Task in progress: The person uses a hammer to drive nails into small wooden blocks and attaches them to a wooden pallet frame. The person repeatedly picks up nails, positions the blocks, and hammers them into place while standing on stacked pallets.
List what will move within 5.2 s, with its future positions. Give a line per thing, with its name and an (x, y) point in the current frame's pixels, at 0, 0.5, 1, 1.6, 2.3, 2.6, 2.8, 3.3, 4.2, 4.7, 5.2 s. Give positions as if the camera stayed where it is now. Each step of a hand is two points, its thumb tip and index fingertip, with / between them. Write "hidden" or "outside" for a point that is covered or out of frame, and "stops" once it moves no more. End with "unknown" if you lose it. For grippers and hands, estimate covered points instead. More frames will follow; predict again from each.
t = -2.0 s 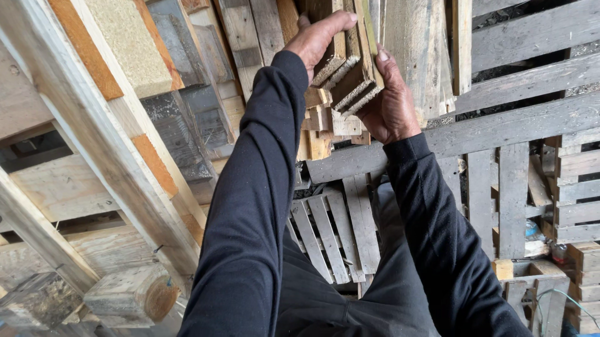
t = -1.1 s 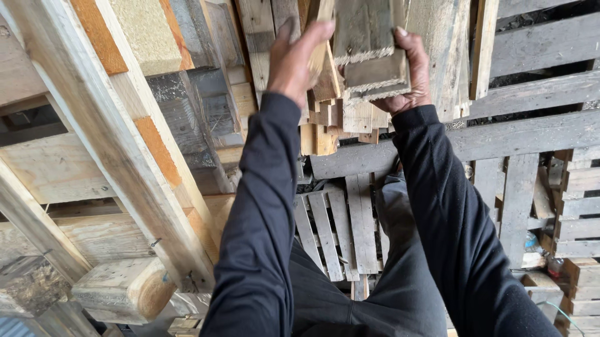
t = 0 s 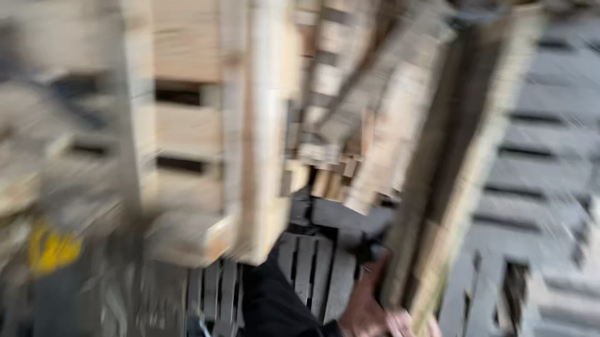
weathered plank with knot hole: (478, 168) (150, 5) (136, 32) (120, 21) (100, 184) (114, 182) (77, 205) (100, 202) (90, 217) stops
pale brown plank: (452, 164) outside outside outside stops
dark grey-green plank: (427, 164) (209, 23) (213, 91) (98, 62) stops
left hand: (404, 306)/(385, 248) (190, 110)/(177, 78) (112, 170)/(93, 143) (123, 167)/(125, 151) (42, 185)/(73, 184) (48, 189)/(64, 195) (60, 225)/(7, 211) (204, 253)/(199, 187) (182, 258)/(175, 211) (182, 260)/(177, 209) (186, 259)/(182, 205)
right hand: (395, 287)/(402, 265) (259, 104)/(269, 77) (205, 115)/(202, 67) (179, 101)/(179, 24) (166, 238)/(134, 178) (175, 236)/(170, 192) (278, 260)/(300, 243) (223, 252)/(249, 211) (217, 256)/(225, 216) (217, 255)/(229, 214) (211, 253)/(228, 212)

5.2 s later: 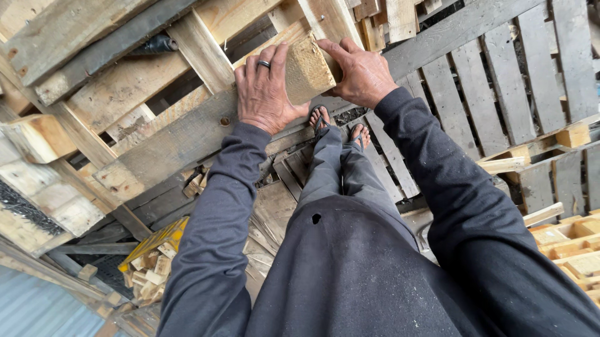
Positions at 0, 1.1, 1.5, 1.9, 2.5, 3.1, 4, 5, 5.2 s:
weathered plank with knot hole: (216, 122) (211, 121) (212, 124) (229, 117) (239, 115) (197, 124) (177, 96) (16, 240) (16, 240)
left hand: (311, 107)/(284, 41) (315, 85)/(289, 30) (303, 100)/(291, 27) (297, 82)/(281, 39) (293, 78)/(274, 43) (304, 89)/(303, 86) (85, 189)/(77, 189) (35, 196)/(25, 192) (5, 192)/(10, 184)
right hand: (325, 95)/(319, 39) (342, 61)/(342, 61) (344, 59)/(344, 58) (343, 58)/(342, 58) (343, 64)/(340, 62) (350, 48)/(357, 36) (264, 73)/(266, 61) (48, 182)/(30, 183) (24, 181)/(22, 178)

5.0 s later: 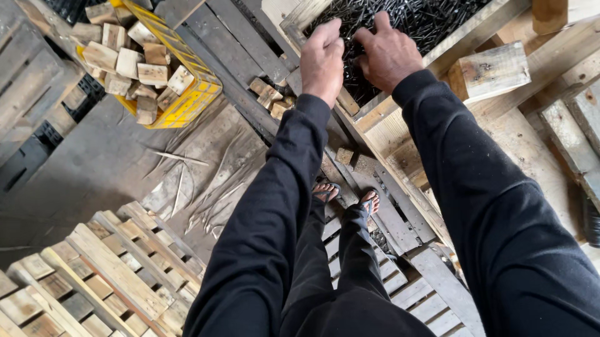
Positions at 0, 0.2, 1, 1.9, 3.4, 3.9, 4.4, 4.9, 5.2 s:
handful of nails: hidden hidden (341, 37) (376, 32) (355, 40) (349, 52) (355, 58) (431, 260) (489, 291)
left hand: (339, 40)/(339, 22) (356, 13)/(356, 8) outside/(338, 20) (372, 3)/(377, 20) (348, 13)/(358, 23) (343, 14)/(347, 32) (352, 21)/(357, 36) (431, 265)/(429, 262) (505, 313)/(495, 312)
right hand: (360, 59)/(359, 37) (366, 35)/(369, 32) (357, 81)/(371, 44) (383, 42)/(386, 41) (396, 36)/(397, 38) (386, 60)/(390, 54) (410, 53)/(412, 54) (441, 273)/(444, 267) (529, 335)/(523, 325)

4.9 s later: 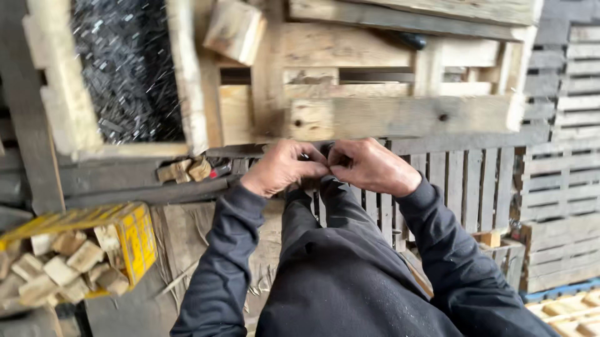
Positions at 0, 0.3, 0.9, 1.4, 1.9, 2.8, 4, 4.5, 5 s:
weathered plank with knot hole: (403, 117) (403, 117) (382, 119) (387, 117) (398, 124) (411, 126) (375, 126) (382, 124) (384, 124)
dark grey-green plank: (408, 21) (408, 21) outside outside stops
claw hammer with black grip: (409, 40) (409, 40) (409, 40) outside (506, 182) (450, 179) (553, 185) outside outside
handful of nails: (323, 166) (388, 134) (417, 107) (416, 103) (408, 110) (468, 120) (472, 126) (466, 105) (472, 105)
left hand: (326, 169)/(328, 166) (408, 136)/(406, 141) (428, 98)/(424, 96) (425, 98)/(419, 97) (420, 104)/(413, 103) (479, 122)/(476, 118) (477, 127)/(481, 121) (474, 101)/(475, 95) (480, 102)/(480, 95)
right hand: (333, 168)/(334, 160) (429, 133)/(424, 130) (432, 24)/outside (406, 1)/(395, 3) (474, 217)/(479, 217) (453, 210)/(456, 208) (522, 208)/(510, 211) outside outside

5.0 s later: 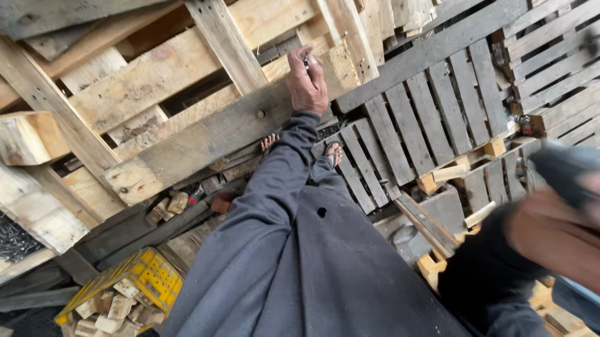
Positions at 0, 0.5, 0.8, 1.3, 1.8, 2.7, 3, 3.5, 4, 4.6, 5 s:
weathered plank with knot hole: (234, 124) (234, 125) (234, 125) (285, 90) (271, 96) (278, 89) (259, 103) (244, 113) (229, 125) (239, 120) (242, 119)
claw hammer with black grip: (567, 173) (557, 179) (380, 120) (334, 131) (328, 133) (321, 132) (322, 139) (324, 139) (346, 124) (360, 122) (358, 127)
handful of nails: (307, 64) (313, 61) (308, 59) (286, 67) (252, 101) (269, 89) (273, 90) (273, 90) (291, 66) (309, 76) (316, 84)
left hand: (311, 57)/(310, 47) (315, 55)/(314, 41) (308, 51)/(307, 34) (287, 56)/(280, 61) (255, 77)/(251, 96) (284, 83)/(275, 86) (289, 87)/(279, 90) (289, 85)/(279, 89) (307, 63)/(302, 60) (322, 73)/(318, 71) (330, 87)/(326, 80)
right hand: (541, 210)/(530, 194) (493, 183)/(464, 158) (371, 158)/(372, 167) (339, 173)/(341, 172) (330, 174)/(329, 172) (319, 173)/(322, 170) (320, 176)/(321, 175) (323, 174)/(324, 174) (347, 163)/(346, 155) (356, 155)/(360, 160) (352, 163)/(353, 167)

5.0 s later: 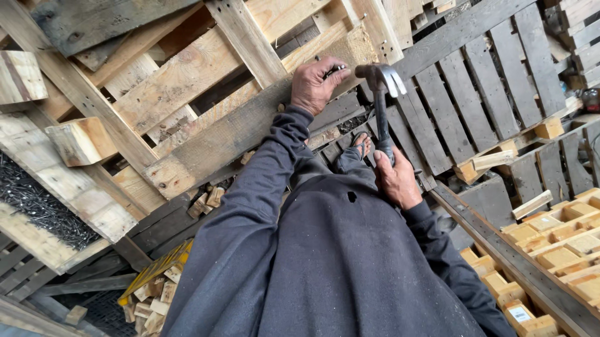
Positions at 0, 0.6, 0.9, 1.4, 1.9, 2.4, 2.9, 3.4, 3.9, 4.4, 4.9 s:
weathered plank with knot hole: (262, 114) (260, 114) (259, 114) (259, 117) (258, 117) (259, 115) (278, 107) stops
claw hammer with black grip: (382, 114) (379, 120) (544, 198) (597, 181) outside (384, 109) (370, 105) (333, 130) (326, 134) stops
handful of nails: (334, 71) (338, 76) (324, 55) (307, 50) (305, 50) (302, 44) (229, 129) (219, 127) hidden hidden hidden
left hand: (349, 73)/(344, 67) (351, 78)/(350, 72) (327, 55)/(330, 36) (312, 45)/(306, 40) (309, 45)/(303, 44) (308, 42)/(302, 33) (218, 113)/(221, 107) (246, 109)/(235, 119) (270, 83)/(259, 88) unknown
right hand: (376, 152)/(378, 157) (381, 160)/(386, 163) (457, 210)/(442, 177) outside/(561, 170) outside/(575, 153) (384, 144)/(390, 150) (373, 144)/(378, 151) (333, 169)/(340, 161) (326, 174)/(333, 171) (329, 171)/(336, 167) (337, 170)/(346, 166)

